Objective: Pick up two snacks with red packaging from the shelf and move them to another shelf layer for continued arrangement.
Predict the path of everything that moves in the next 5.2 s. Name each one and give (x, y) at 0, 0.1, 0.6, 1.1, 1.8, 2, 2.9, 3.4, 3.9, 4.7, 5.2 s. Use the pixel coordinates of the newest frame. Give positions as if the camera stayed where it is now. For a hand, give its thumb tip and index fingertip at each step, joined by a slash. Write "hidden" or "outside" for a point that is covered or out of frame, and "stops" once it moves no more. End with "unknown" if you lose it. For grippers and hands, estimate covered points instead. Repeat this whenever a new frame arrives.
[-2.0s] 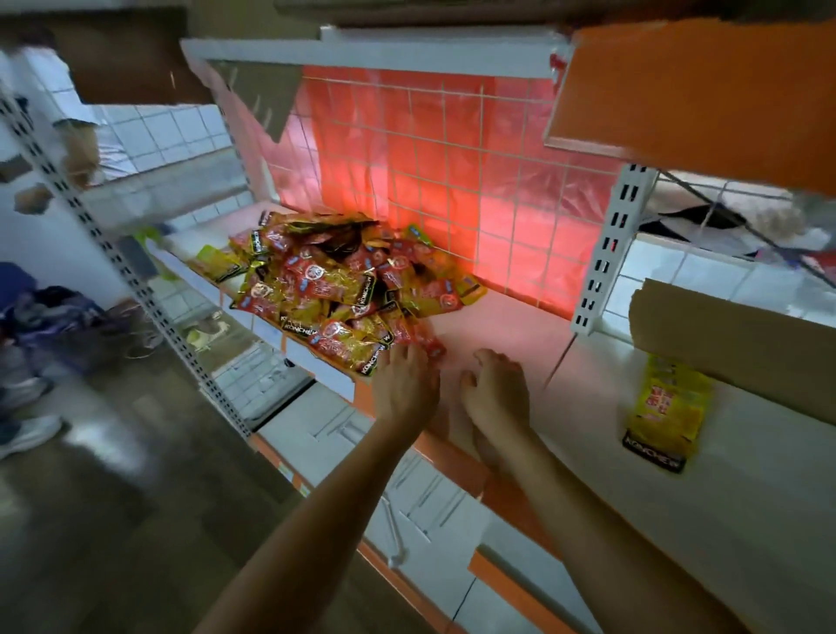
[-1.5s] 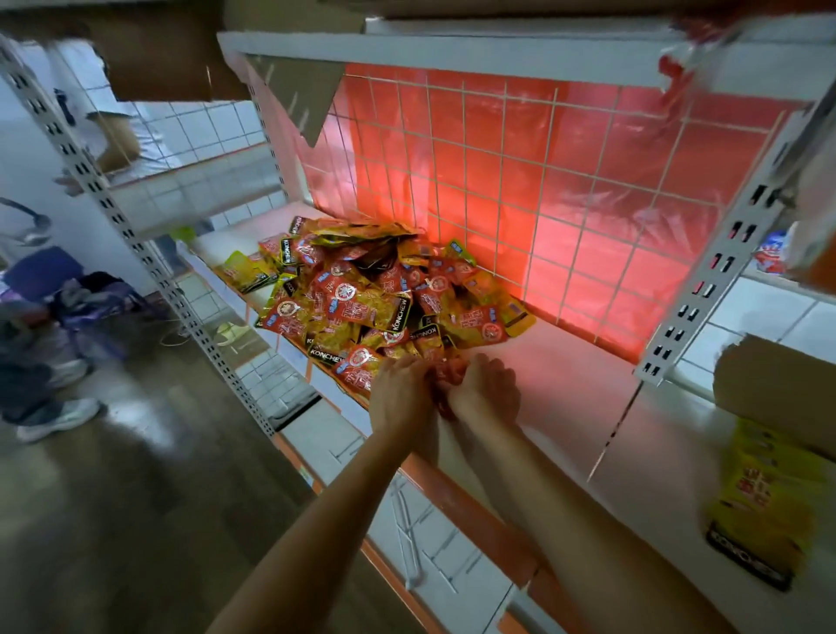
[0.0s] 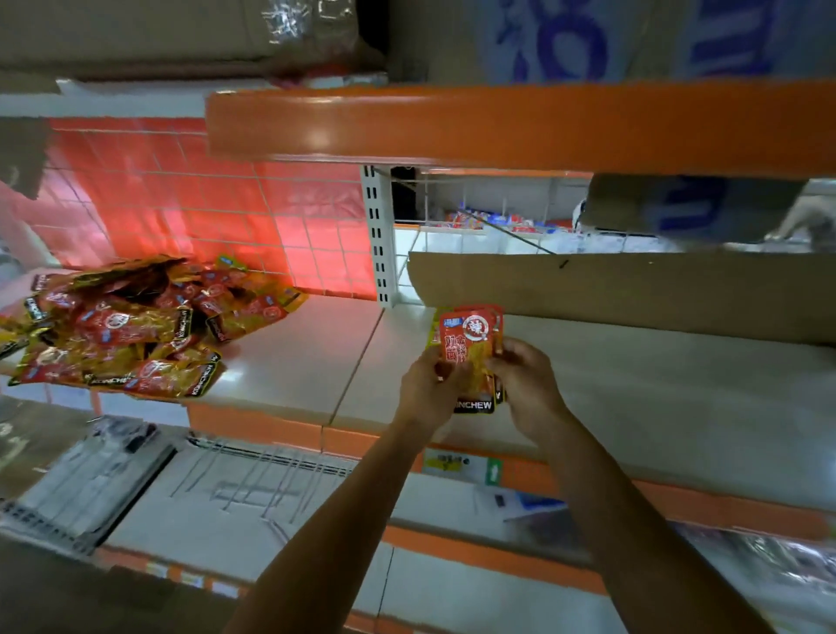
red Konchew snack packet: (468, 359) (509, 362) (740, 391) outside outside outside outside stops
red Konchew snack packet: (496, 342) (541, 347) (764, 365) outside outside outside outside outside outside outside outside
left hand: (464, 362)/(460, 356) (503, 364)/(495, 355) (709, 385)/(710, 391) outside outside outside outside outside outside/(831, 351) (741, 382)/(710, 347) (514, 366)/(490, 338)
right hand: (483, 363)/(477, 347) (523, 368)/(521, 351) (744, 370)/(739, 364) outside outside outside outside outside outside (765, 390)/(751, 363) (526, 380)/(520, 356)

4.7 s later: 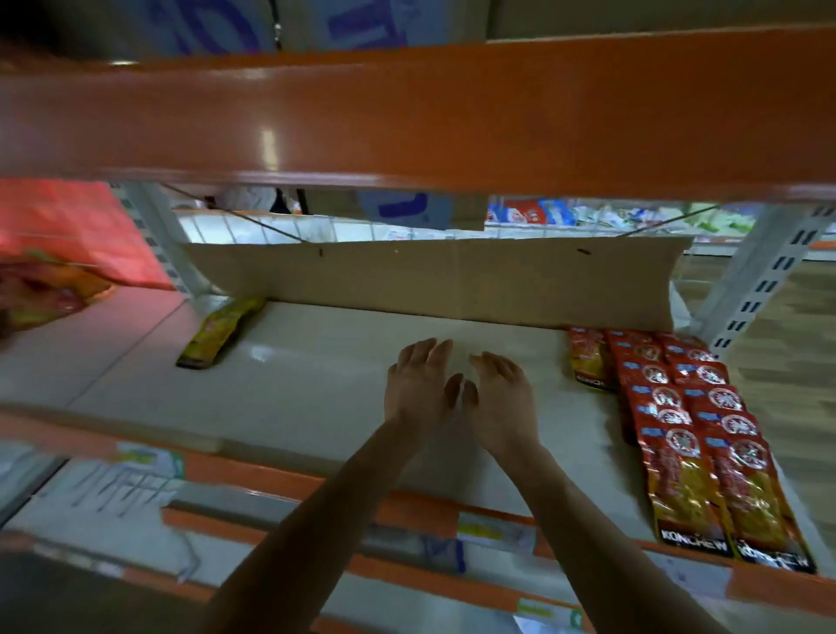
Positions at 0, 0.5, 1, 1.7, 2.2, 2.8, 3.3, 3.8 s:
red Konchew snack packet: hidden outside outside outside outside (52, 319) (182, 310) (334, 320)
red Konchew snack packet: hidden hidden hidden hidden outside (102, 297) (233, 299) (385, 323)
left hand: (458, 371)/(443, 336) (239, 358)/(230, 330) (88, 343)/(73, 325) outside outside (76, 326)/(59, 319) (186, 312)/(192, 315) (335, 321)/(338, 321)
right hand: (469, 379)/(474, 352) (249, 372)/(258, 348) (97, 358)/(109, 342) outside outside (88, 325)/(89, 314) (224, 308)/(228, 313) (381, 329)/(389, 322)

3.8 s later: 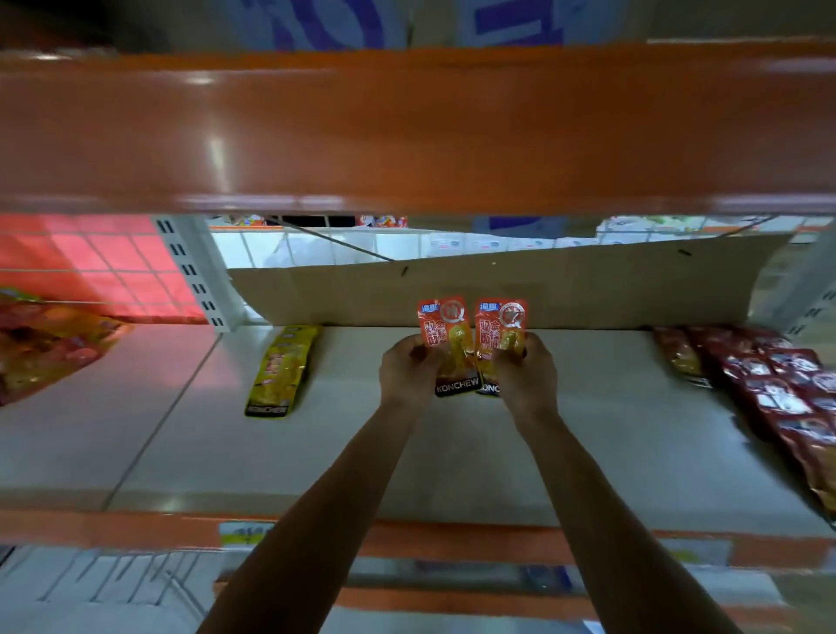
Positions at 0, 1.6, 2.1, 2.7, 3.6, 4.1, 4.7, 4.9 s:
red Konchew snack packet: (449, 345) (699, 370) (700, 369) hidden hidden hidden hidden hidden
red Konchew snack packet: (499, 342) (768, 379) (750, 374) (702, 386) (709, 386) (712, 393) stops
left hand: (444, 345)/(447, 345) (687, 360)/(672, 359) (688, 352)/(668, 351) (694, 379)/(674, 367) (700, 380)/(671, 372) (567, 367)/(556, 346) (288, 370)/(286, 366) (211, 365)/(210, 352)
right hand: (497, 350)/(500, 340) (782, 379)/(803, 354) (769, 378)/(787, 349) (755, 388)/(757, 366) (731, 383)/(744, 366) (587, 381)/(584, 351) (304, 394)/(301, 369) (228, 391)/(229, 362)

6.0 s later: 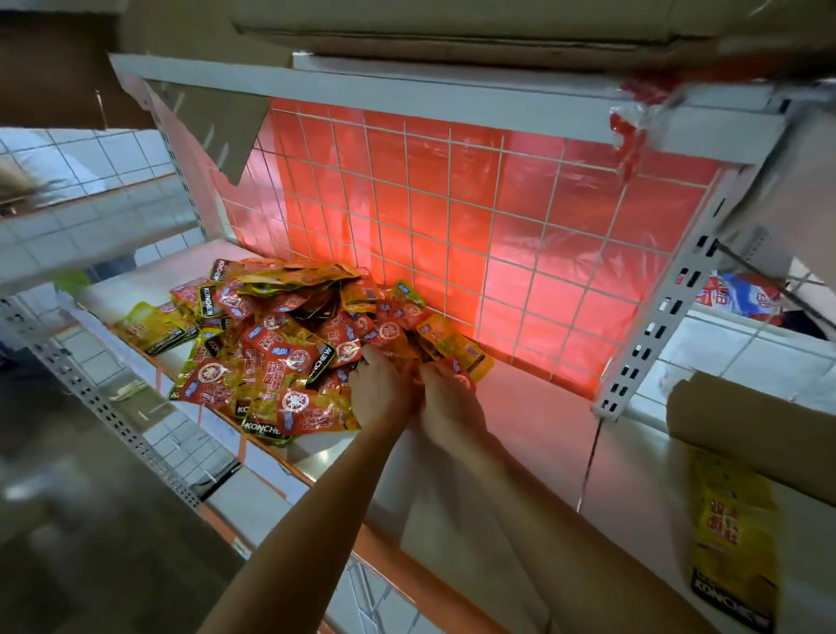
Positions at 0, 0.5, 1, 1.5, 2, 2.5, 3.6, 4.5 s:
red Konchew snack packet: (389, 342) (407, 348) (473, 386) (648, 451) outside outside outside outside
red Konchew snack packet: (447, 375) (470, 377) (505, 416) (686, 482) outside outside outside outside
left hand: (408, 361)/(375, 357) (414, 355)/(390, 348) (473, 382)/(458, 387) (628, 430)/(615, 434) outside outside outside unknown
right hand: (404, 402)/(412, 374) (458, 394)/(455, 383) (518, 421)/(519, 410) (701, 493)/(698, 484) outside outside unknown

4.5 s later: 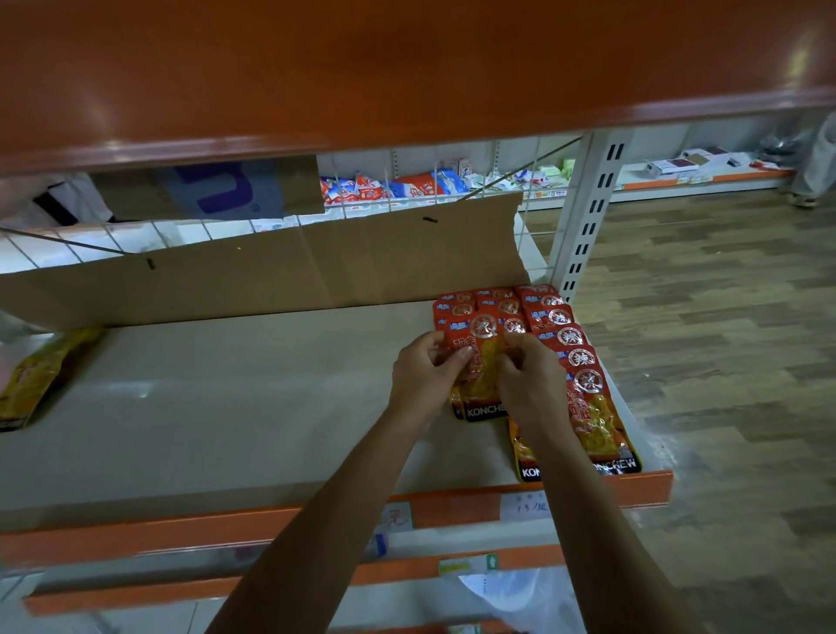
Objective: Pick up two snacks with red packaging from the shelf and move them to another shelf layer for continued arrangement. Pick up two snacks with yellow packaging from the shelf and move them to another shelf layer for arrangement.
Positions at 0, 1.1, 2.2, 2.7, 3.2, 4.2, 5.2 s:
red Konchew snack packet: (485, 366) (468, 393) hidden hidden hidden hidden hidden
left hand: (470, 344)/(456, 334) (440, 367)/(420, 358) outside outside outside outside outside
right hand: (504, 349)/(500, 329) (477, 367)/(480, 336) outside outside outside outside outside

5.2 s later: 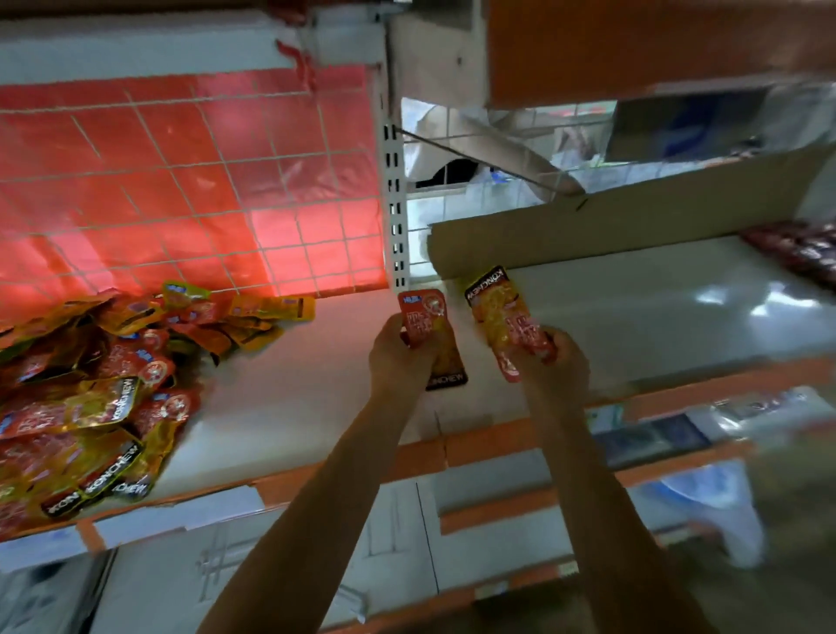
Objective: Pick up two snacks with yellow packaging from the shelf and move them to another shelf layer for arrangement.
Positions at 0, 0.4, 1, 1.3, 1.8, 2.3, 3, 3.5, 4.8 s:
red Konchew snack packet: (432, 337) (627, 351) outside outside outside outside outside stops
red Konchew snack packet: (507, 322) (733, 368) outside outside outside outside outside (804, 233) (800, 236)
left hand: (435, 332)/(423, 317) (615, 339)/(598, 327) (819, 326)/(804, 325) outside outside outside/(831, 302) outside/(830, 242) (797, 242)/(774, 222) (744, 276)/(724, 261)
right hand: (503, 345)/(519, 333) (738, 340)/(729, 340) outside outside outside outside outside (832, 246)/(818, 231) (792, 271)/(774, 250)

